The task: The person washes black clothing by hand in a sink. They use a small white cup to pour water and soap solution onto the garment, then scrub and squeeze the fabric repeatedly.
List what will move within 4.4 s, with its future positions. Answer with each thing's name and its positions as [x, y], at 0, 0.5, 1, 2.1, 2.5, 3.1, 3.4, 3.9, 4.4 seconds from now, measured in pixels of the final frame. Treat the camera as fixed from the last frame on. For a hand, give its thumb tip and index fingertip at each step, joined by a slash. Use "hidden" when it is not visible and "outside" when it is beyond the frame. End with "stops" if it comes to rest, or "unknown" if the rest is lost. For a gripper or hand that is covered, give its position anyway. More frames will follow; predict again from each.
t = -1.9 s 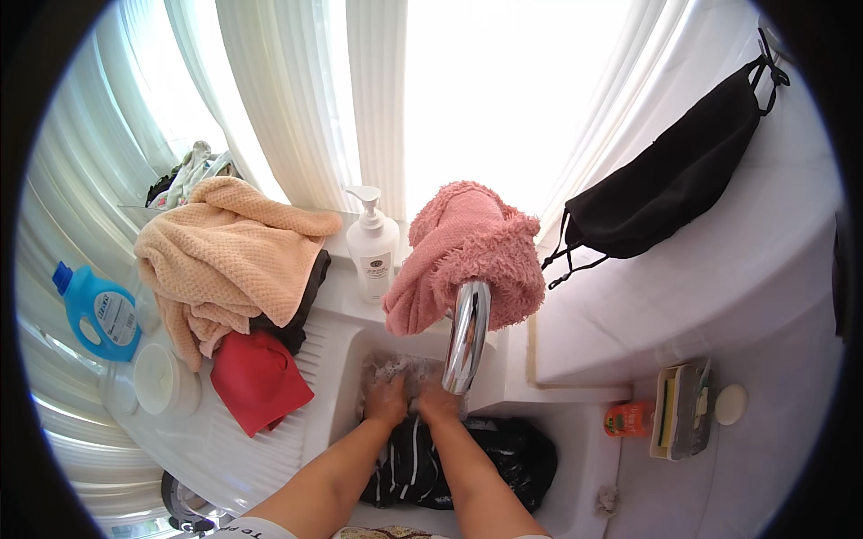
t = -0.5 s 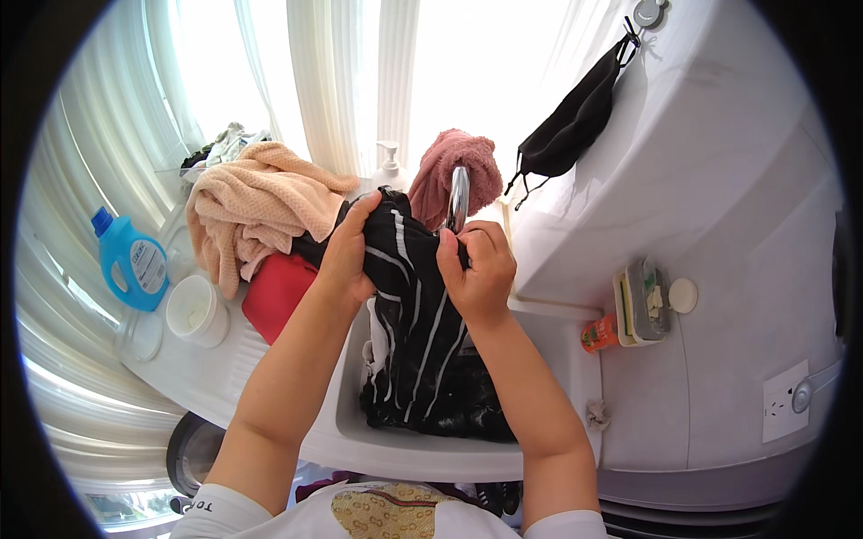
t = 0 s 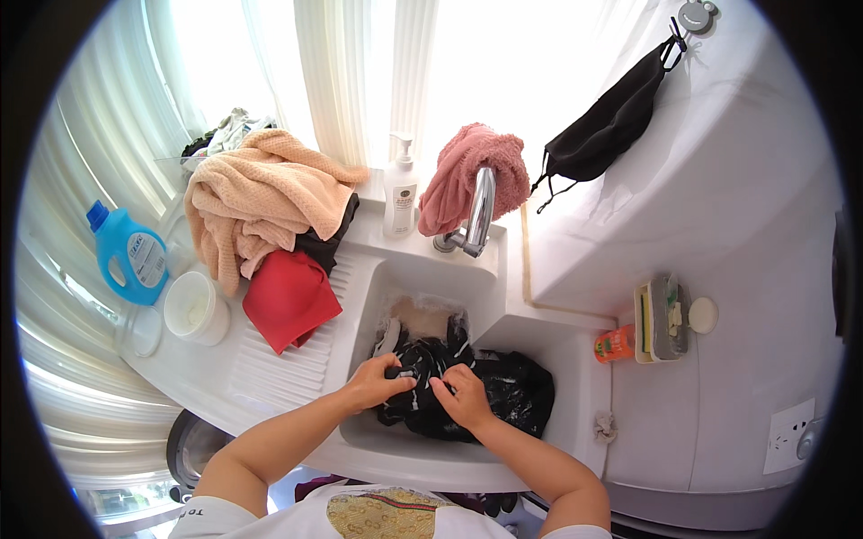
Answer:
black garment with white stripes: [422, 384] [414, 398] [428, 360] [412, 351] [413, 354] [423, 356] [424, 381] [408, 359] [420, 365]
left hand: [413, 381]/[398, 376] [400, 373]/[396, 345] [399, 334]/[397, 320] [384, 310]/[416, 316] [400, 316]/[423, 320] [414, 346]/[411, 329] [412, 342]/[405, 328] [392, 307]/[416, 322] [415, 329]/[425, 336]
right hand: [432, 381]/[444, 384] [422, 373]/[430, 350] [441, 350]/[449, 329] [407, 357]/[411, 330] [394, 344]/[407, 331] [426, 362]/[437, 340] [420, 351]/[427, 324] [409, 350]/[408, 330] [409, 353]/[423, 338]

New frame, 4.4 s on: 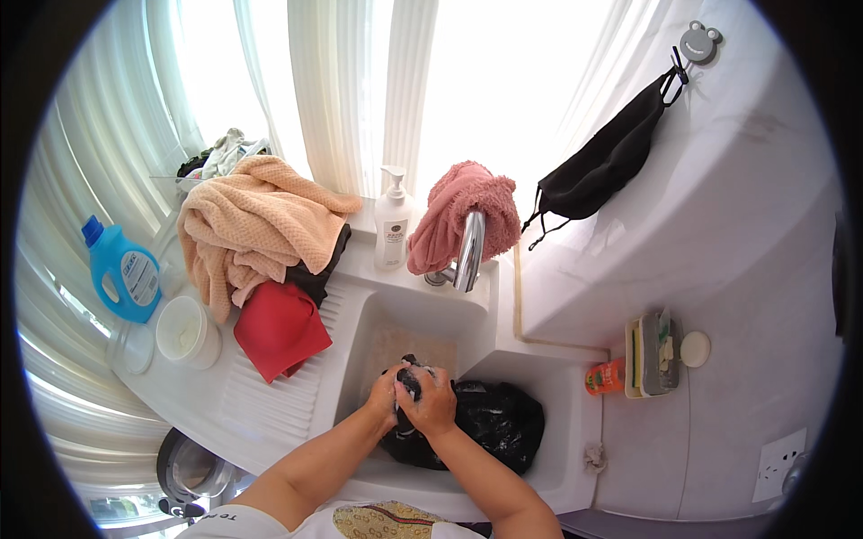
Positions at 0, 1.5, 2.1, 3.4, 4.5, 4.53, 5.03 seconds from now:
left hand: [405, 362]/[415, 369] [379, 347]/[412, 353] [396, 351]/[396, 361] [400, 356]/[407, 366] [402, 343]/[399, 345] [399, 336]/[398, 338] [400, 404]/[402, 376]
right hand: [398, 386]/[412, 371] [375, 400]/[388, 373] [411, 360]/[424, 360] [403, 382]/[414, 374] [420, 353]/[426, 344] [424, 349]/[431, 340] [412, 400]/[417, 362]

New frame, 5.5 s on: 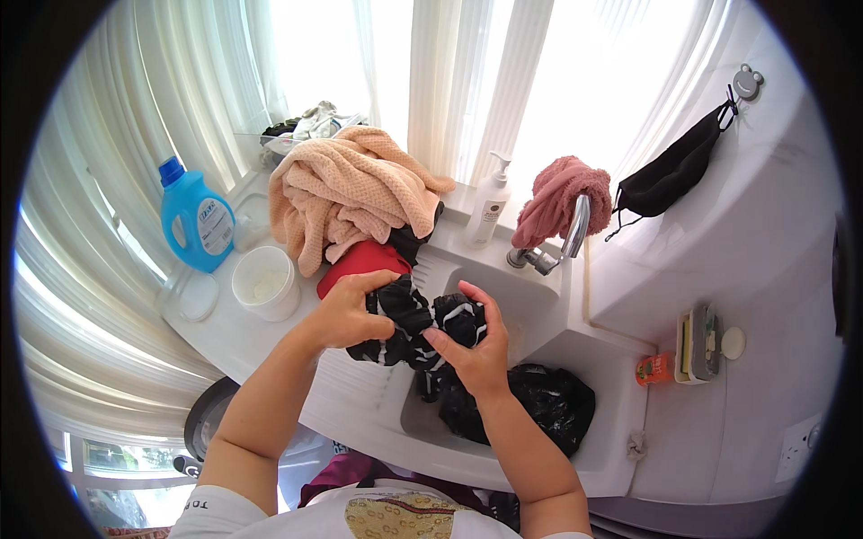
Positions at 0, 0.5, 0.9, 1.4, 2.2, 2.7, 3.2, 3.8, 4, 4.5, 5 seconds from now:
black garment with white stripes: [417, 327] [373, 354] [378, 359] [373, 365] [375, 356] [374, 353] [372, 358] [365, 375] [384, 352] [460, 376] [471, 371]
left hand: [390, 328]/[406, 298] [361, 339]/[357, 336] [354, 369]/[347, 361] [357, 364]/[353, 359] [368, 348]/[362, 333] [358, 345]/[355, 333] [361, 353]/[363, 324] [352, 386]/[353, 361] [373, 347]/[367, 333] [457, 337]/[459, 324] [469, 371]/[476, 343]
right hand: [426, 335]/[459, 289] [354, 365]/[373, 338] [344, 389]/[358, 366] [349, 384]/[363, 352] [356, 370]/[373, 341] [355, 362]/[368, 330] [358, 361]/[379, 327] [360, 393]/[365, 356] [371, 354]/[382, 331] [480, 334]/[485, 336] [467, 377]/[486, 341]

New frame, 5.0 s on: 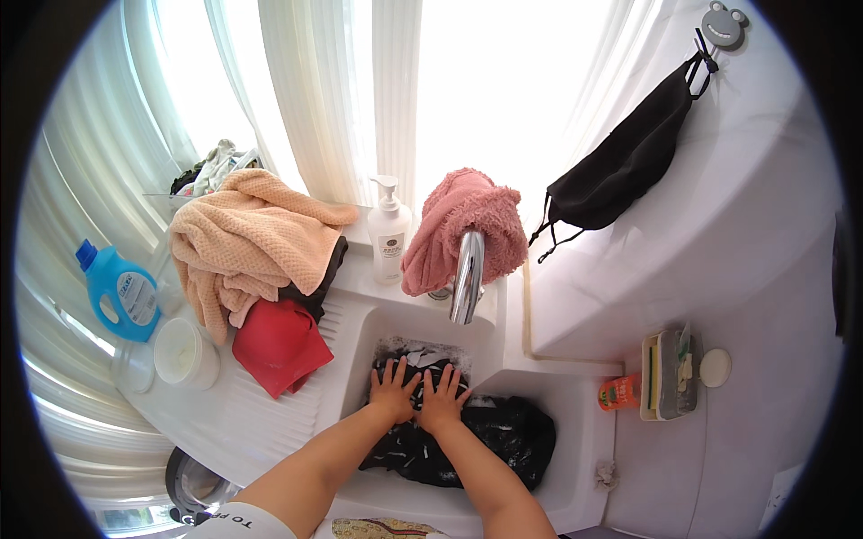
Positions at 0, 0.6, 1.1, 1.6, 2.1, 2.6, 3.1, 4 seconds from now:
black garment with white stripes: [417, 404] [417, 413] [322, 408] [309, 407] [313, 394] [305, 411] [278, 385] [288, 382]
left hand: [414, 405]/[418, 373] [412, 400]/[411, 391] [285, 377]/[272, 350] [282, 390]/[274, 378] [292, 373]/[286, 362] [286, 374]/[275, 369] [246, 369]/[240, 376] [282, 353]/[275, 345]
right hand: [414, 410]/[429, 370] [428, 381]/[447, 372] [336, 396]/[340, 375] [290, 403]/[319, 367] [287, 394]/[306, 359] [280, 414]/[293, 368] [268, 406]/[266, 376] [285, 381]/[296, 348]

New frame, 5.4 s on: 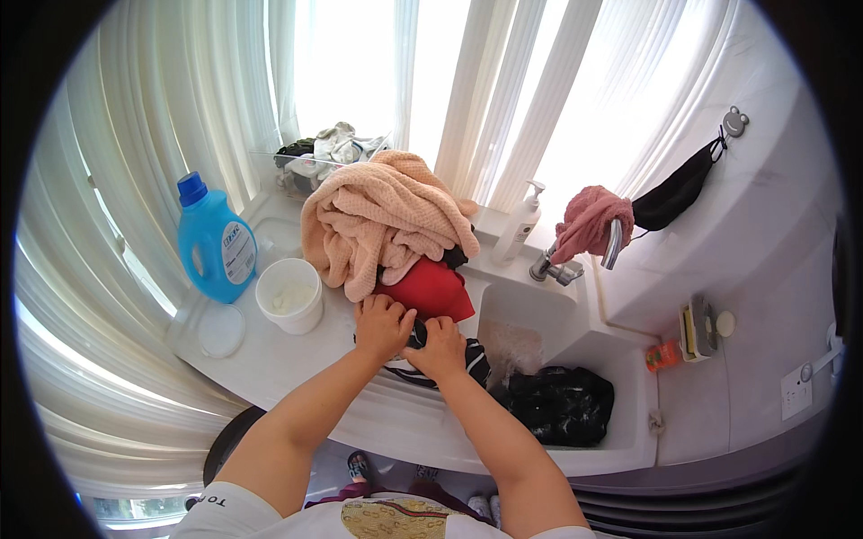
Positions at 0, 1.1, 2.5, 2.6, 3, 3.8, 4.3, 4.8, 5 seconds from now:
black garment with white stripes: [427, 353] [424, 379] [502, 382] [500, 386] [501, 363] [416, 357] [451, 352] [419, 387] [420, 390]
left hand: [413, 321]/[400, 315] [414, 396]/[407, 363] [471, 389]/[473, 402] [477, 392]/[482, 404] [489, 336]/[498, 346] [362, 345]/[361, 337] [453, 399]/[445, 383] [412, 368]/[409, 338] [420, 378]/[415, 359]
right hand: [404, 356]/[424, 332] [410, 402]/[430, 365] [522, 376]/[520, 360] [519, 363]/[527, 343] [528, 344]/[525, 335] [460, 342]/[479, 322] [451, 316]/[457, 306] [404, 388]/[427, 345] [408, 401]/[421, 362]

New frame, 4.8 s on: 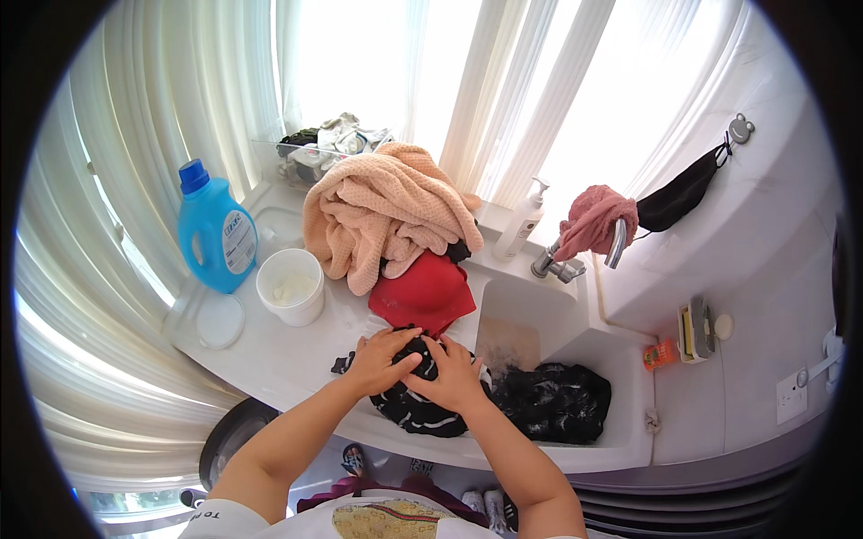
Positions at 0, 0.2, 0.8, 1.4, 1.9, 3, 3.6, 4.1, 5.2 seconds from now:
black garment with white stripes: [419, 381] [420, 385] [420, 351] [417, 353] [411, 348] [410, 385] [407, 367] [402, 369] [413, 338]
left hand: [412, 362]/[409, 331] [421, 372]/[415, 353] [416, 317]/[406, 296] [413, 337]/[400, 324] [419, 340]/[405, 316] [409, 387]/[396, 361] [413, 376]/[387, 352] [411, 383]/[391, 362] [413, 330]/[401, 308]
right hand: [404, 382]/[427, 339] [407, 395]/[422, 355] [415, 336]/[438, 304] [422, 347]/[452, 313] [420, 353]/[439, 336] [410, 411]/[419, 362] [405, 394]/[423, 354] [391, 401]/[409, 358] [402, 360]/[425, 318]

